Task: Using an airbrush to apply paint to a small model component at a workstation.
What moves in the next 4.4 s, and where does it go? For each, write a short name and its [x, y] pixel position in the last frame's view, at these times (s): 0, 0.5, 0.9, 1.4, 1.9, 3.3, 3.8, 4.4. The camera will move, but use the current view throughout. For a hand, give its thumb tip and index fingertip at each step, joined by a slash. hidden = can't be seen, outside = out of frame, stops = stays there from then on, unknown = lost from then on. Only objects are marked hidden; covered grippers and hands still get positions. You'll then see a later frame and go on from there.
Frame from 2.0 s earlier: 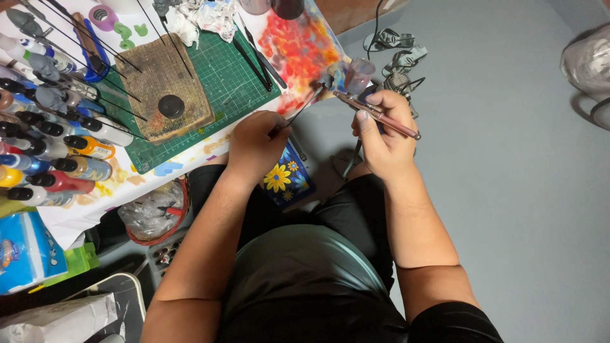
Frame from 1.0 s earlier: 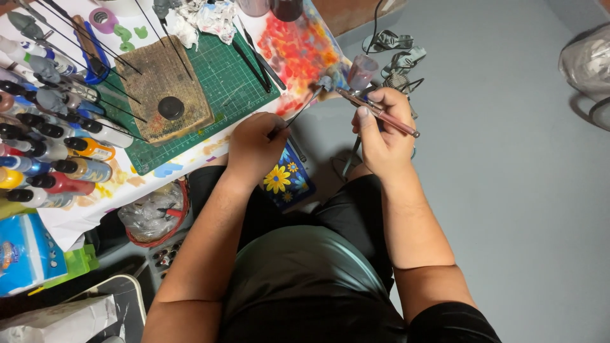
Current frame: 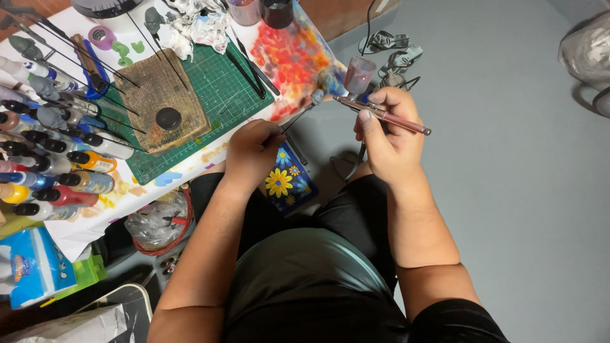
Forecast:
red and chrome airbrush with paint cup: [376, 112] [373, 115] [370, 119] [360, 124] [360, 124] [352, 124] stops
gray model part on a clip stick: [310, 106] [309, 104] [306, 96] [313, 97] [311, 97] [312, 94] stops
left hand: [284, 134]/[280, 134] [283, 135]/[280, 134] [289, 140]/[285, 138] [298, 146]/[298, 143] [298, 146]/[296, 142] [313, 152]/[312, 152] stops
right hand: [367, 111]/[373, 101] [365, 113]/[371, 104] [362, 115]/[367, 104] [353, 122]/[364, 112] [353, 121]/[362, 112] [345, 121]/[354, 113] stops

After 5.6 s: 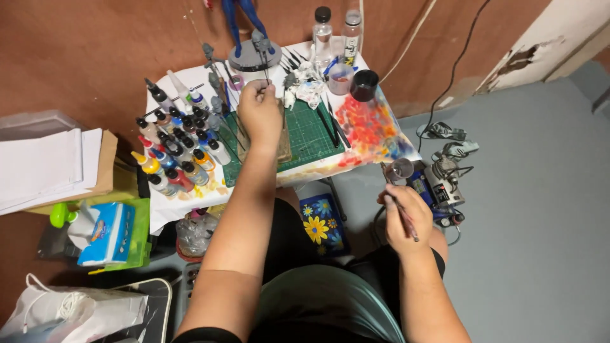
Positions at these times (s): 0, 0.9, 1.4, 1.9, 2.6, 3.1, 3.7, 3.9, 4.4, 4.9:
red and chrome airbrush with paint cup: [398, 202] [394, 197] [394, 196] [393, 196] [430, 179] [417, 179] stops
gray model part on a clip stick: [263, 55] [267, 61] [271, 66] stops
gray model part on a clip stick: [289, 84] [289, 84] [289, 84] [278, 90] [338, 104] [367, 149] [372, 154] stops
left hand: [270, 87]/[268, 83] [279, 102]/[278, 100] [278, 101]/[280, 98] [280, 122]/[283, 115] [332, 144]/[332, 140] [357, 183]/[356, 181] stops
right hand: [386, 193]/[384, 189] [384, 193]/[378, 188] [383, 194]/[378, 187] [383, 193]/[379, 188] [424, 180]/[435, 168] [412, 176]/[419, 166] [409, 177]/[419, 172] [409, 178]/[418, 171] [412, 179]/[422, 172] [414, 180]/[423, 173]

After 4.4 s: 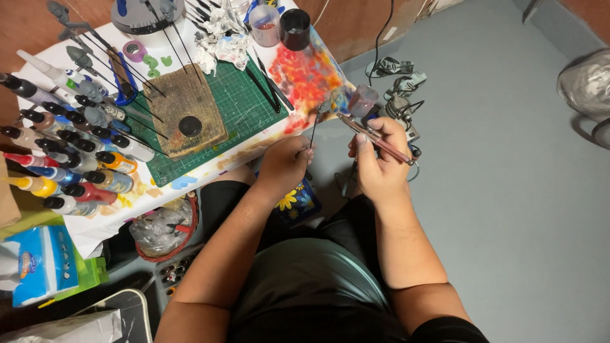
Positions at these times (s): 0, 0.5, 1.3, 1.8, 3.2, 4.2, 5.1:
red and chrome airbrush with paint cup: [372, 136] [374, 137] [376, 137] [378, 139] [370, 146] [384, 145] [383, 148]
gray model part on a clip stick: [319, 114] [320, 115] [320, 117] [319, 120] [326, 120] [327, 125] [328, 127]
left hand: [310, 148]/[311, 147] [311, 148]/[312, 147] [311, 152]/[312, 153] [310, 153]/[313, 156] [317, 156]/[322, 160] [310, 152]/[306, 152] [307, 150]/[301, 158]
right hand: [366, 135]/[375, 125] [368, 135]/[376, 126] [370, 134]/[377, 126] [371, 138]/[379, 129] [364, 145]/[372, 136] [377, 143]/[386, 134] [376, 147]/[384, 138]

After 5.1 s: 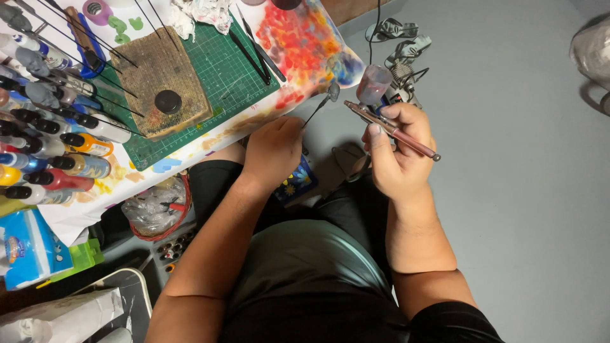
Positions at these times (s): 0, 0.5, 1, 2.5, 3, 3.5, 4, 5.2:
red and chrome airbrush with paint cup: [386, 127] [386, 125] [385, 124] [380, 123] [375, 125] [376, 124] [382, 117] [380, 113]
right hand: [377, 125]/[387, 114] [378, 122]/[389, 112] [377, 123]/[387, 112] [372, 119]/[383, 110] [367, 123]/[378, 113] [368, 121]/[378, 110] [372, 114]/[380, 103] [369, 111]/[374, 102]

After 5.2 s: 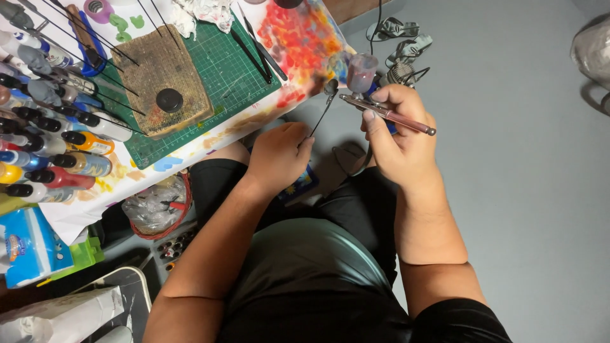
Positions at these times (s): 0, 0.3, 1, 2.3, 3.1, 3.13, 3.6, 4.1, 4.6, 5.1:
red and chrome airbrush with paint cup: [382, 111] [381, 113] [380, 124] [374, 128] [376, 123] [376, 124] [377, 124] [381, 122] [385, 120] [388, 117]
left hand: [308, 136]/[304, 142] [308, 138]/[306, 143] [309, 140]/[308, 142] [306, 136]/[303, 140] [304, 136]/[298, 140] [304, 136]/[298, 140] [304, 136]/[297, 143] [303, 136]/[296, 142] [302, 135]/[295, 144] [299, 131]/[288, 144]
right hand: [371, 109]/[376, 100] [371, 112]/[377, 102] [371, 123]/[382, 112] [367, 124]/[376, 116] [368, 121]/[377, 111] [368, 120]/[377, 111] [371, 121]/[379, 112] [373, 119]/[382, 110] [379, 117]/[387, 108] [378, 116]/[385, 106]

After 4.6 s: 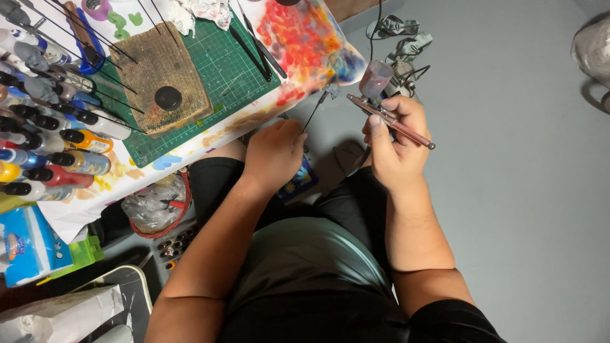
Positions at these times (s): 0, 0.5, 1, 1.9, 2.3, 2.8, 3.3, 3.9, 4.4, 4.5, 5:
red and chrome airbrush with paint cup: [385, 118] [388, 115] [390, 109] [395, 115] [384, 113] [383, 112] [382, 113] [374, 114] [377, 117] [376, 116] [365, 117]
gray model part on a clip stick: [323, 97] [323, 100] [324, 100] [320, 102] [320, 104] [319, 103] [321, 103] [323, 99] [319, 84] [321, 84] [322, 88]
left hand: [301, 133]/[295, 142] [299, 130]/[287, 142] [299, 129]/[289, 142] [299, 128]/[292, 134] [299, 128]/[293, 132] [301, 131]/[289, 140] [302, 129]/[292, 140] [302, 127]/[294, 138] [315, 132]/[318, 143] [323, 139]/[325, 143] [330, 141]/[329, 144]
right hand: [379, 115]/[387, 106] [377, 114]/[385, 104] [379, 107]/[385, 98] [383, 114]/[386, 100] [373, 114]/[379, 102] [373, 113]/[380, 101] [372, 111]/[380, 100] [367, 113]/[374, 102] [370, 114]/[378, 98] [368, 115]/[376, 100] [357, 113]/[367, 104]

